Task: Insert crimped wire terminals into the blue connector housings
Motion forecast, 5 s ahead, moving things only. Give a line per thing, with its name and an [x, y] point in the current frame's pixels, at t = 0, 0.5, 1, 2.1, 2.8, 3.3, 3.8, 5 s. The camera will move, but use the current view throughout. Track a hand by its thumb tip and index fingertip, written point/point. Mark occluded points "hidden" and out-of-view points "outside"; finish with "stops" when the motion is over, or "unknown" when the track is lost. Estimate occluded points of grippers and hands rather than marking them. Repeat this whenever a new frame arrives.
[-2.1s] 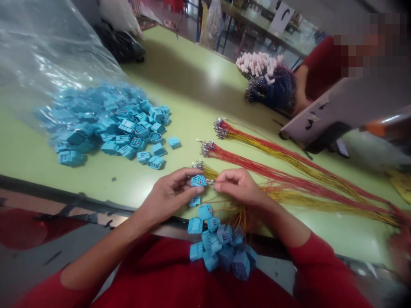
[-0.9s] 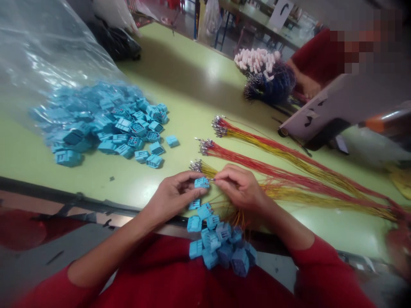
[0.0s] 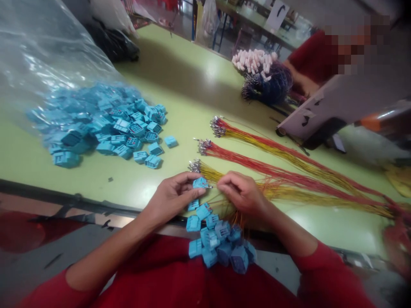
blue connector housing: [170, 141] [170, 141] [170, 141] hidden [173, 154] [185, 168] [195, 173] [200, 176]
red and yellow crimped wires: hidden hidden hidden [220, 151] [204, 168] [208, 166] [210, 171] [214, 178]
right hand: [220, 185]/[219, 190] [221, 183]/[220, 189] [215, 190]/[214, 195] [222, 152]/[222, 153] [205, 172]/[207, 172] [208, 169]/[212, 171] [211, 175]/[216, 179] [218, 180]/[217, 185]

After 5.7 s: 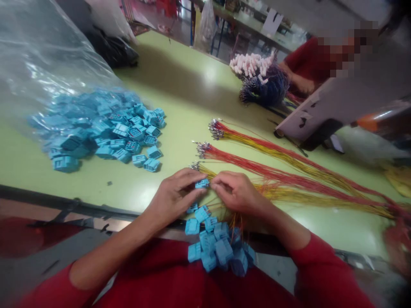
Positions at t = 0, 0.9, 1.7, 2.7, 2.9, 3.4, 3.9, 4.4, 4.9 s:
blue connector housing: [202, 183] [242, 258] hidden hidden hidden hidden hidden hidden hidden
blue connector housing: [152, 164] [152, 164] [155, 162] [196, 178] [199, 178] [199, 175] [200, 177] [204, 180] [205, 181]
red and yellow crimped wires: hidden [213, 156] [206, 164] [210, 178] [210, 179] [213, 177] [215, 177] [214, 180] [214, 181]
left hand: [204, 190]/[210, 178] [254, 286]/[269, 250] [159, 165]/[160, 161] [199, 185]/[203, 171] [202, 185]/[209, 172] [202, 181]/[203, 170] [204, 182]/[204, 170] [206, 186]/[210, 173] [207, 187]/[211, 176]
right hand: [215, 186]/[214, 192] [213, 158]/[216, 162] [206, 165]/[208, 166] [215, 183]/[211, 183] [213, 184]/[210, 183] [218, 178]/[219, 180] [220, 177]/[220, 182] [218, 181]/[217, 185] [215, 179]/[216, 183]

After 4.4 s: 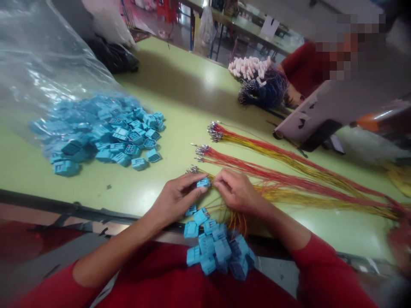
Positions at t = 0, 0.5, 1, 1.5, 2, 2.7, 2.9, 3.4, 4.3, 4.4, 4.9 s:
blue connector housing: [203, 182] [204, 183] [255, 235] hidden hidden hidden hidden hidden hidden hidden hidden
blue connector housing: [153, 156] [153, 156] [153, 156] [153, 156] [164, 161] [184, 169] [191, 176] [193, 179] [198, 181] stops
red and yellow crimped wires: hidden hidden [214, 158] [204, 172] [206, 168] [209, 170] [210, 175] [209, 180] [213, 182] stops
left hand: [204, 188]/[209, 175] [206, 189]/[210, 178] [260, 248]/[266, 236] [187, 173]/[192, 166] [167, 162]/[166, 156] [190, 176]/[189, 166] [196, 183]/[194, 168] [197, 185]/[198, 173] [203, 190]/[200, 176] [203, 190]/[200, 176] [204, 189]/[205, 179]
right hand: [216, 183]/[216, 187] [214, 181]/[215, 185] [215, 161]/[215, 163] [207, 173]/[208, 177] [207, 171]/[208, 172] [207, 172]/[211, 175] [210, 176]/[213, 178] [212, 183]/[212, 186] [217, 183]/[217, 187] [219, 182]/[219, 188] [219, 186]/[218, 189]

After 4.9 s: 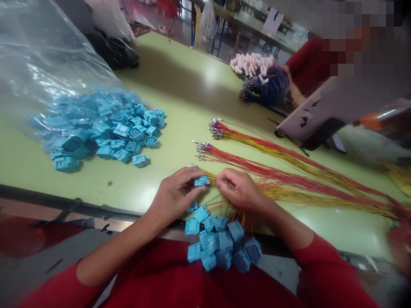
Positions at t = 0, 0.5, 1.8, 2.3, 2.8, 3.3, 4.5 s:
blue connector housing: [201, 181] [216, 210] hidden hidden hidden hidden hidden
blue connector housing: [139, 160] [139, 160] [164, 166] [193, 171] [193, 175] [196, 177] [203, 181]
red and yellow crimped wires: [214, 181] [230, 208] hidden hidden hidden hidden hidden
red and yellow crimped wires: hidden [218, 159] [209, 169] [210, 172] [210, 175] [209, 177] [212, 182]
left hand: [205, 187]/[206, 176] [221, 221]/[225, 206] [169, 170]/[163, 162] [197, 180]/[196, 166] [197, 182]/[201, 169] [201, 183]/[202, 172] [207, 187]/[208, 177]
right hand: [221, 184]/[219, 187] [218, 166]/[219, 166] [206, 173]/[212, 175] [209, 176]/[213, 181] [212, 180]/[213, 183] [210, 179]/[211, 176] [216, 184]/[216, 188]

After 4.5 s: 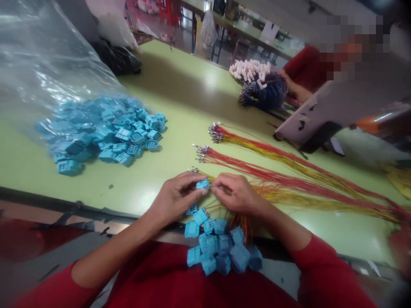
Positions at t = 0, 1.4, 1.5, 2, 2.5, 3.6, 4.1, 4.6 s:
blue connector housing: hidden [169, 153] [169, 153] [172, 155] [192, 174] [200, 178] [202, 179] [204, 181]
red and yellow crimped wires: hidden [211, 173] [212, 172] [211, 177] [207, 175] [209, 179] [215, 180] [213, 182]
left hand: [206, 190]/[208, 180] [163, 160]/[159, 136] [165, 161]/[169, 138] [172, 156]/[176, 155] [194, 178]/[193, 171] [203, 183]/[202, 176] [205, 183]/[203, 177] [208, 187]/[205, 177]
right hand: [215, 187]/[215, 191] [211, 175]/[214, 174] [211, 176]/[215, 178] [211, 182]/[215, 183] [208, 177]/[211, 179] [209, 182]/[210, 180] [218, 183]/[219, 188] [214, 186]/[216, 190]

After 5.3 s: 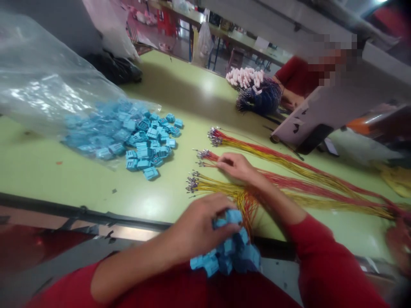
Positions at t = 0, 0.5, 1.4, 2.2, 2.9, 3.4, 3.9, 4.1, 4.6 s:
blue connector housing: [151, 174] [151, 174] [167, 173] [182, 177] [194, 183] [198, 186] [201, 184] [201, 184] [206, 189]
red and yellow crimped wires: [217, 163] [211, 159] [203, 174] [204, 171] [208, 181] [207, 185] [215, 186] stops
left hand: [237, 225]/[236, 216] [252, 234]/[254, 224] [170, 177]/[168, 168] [189, 181]/[186, 173] [198, 189]/[196, 179] [202, 191]/[202, 182] [205, 188]/[201, 180] [203, 189]/[202, 179] [208, 195]/[207, 186]
right hand: [216, 165]/[218, 169] [215, 162]/[211, 162] [204, 178]/[205, 179] [204, 174]/[206, 176] [210, 184]/[212, 187] [206, 187]/[209, 189] [219, 187]/[220, 194] [220, 188]/[222, 194] [217, 193]/[217, 198]

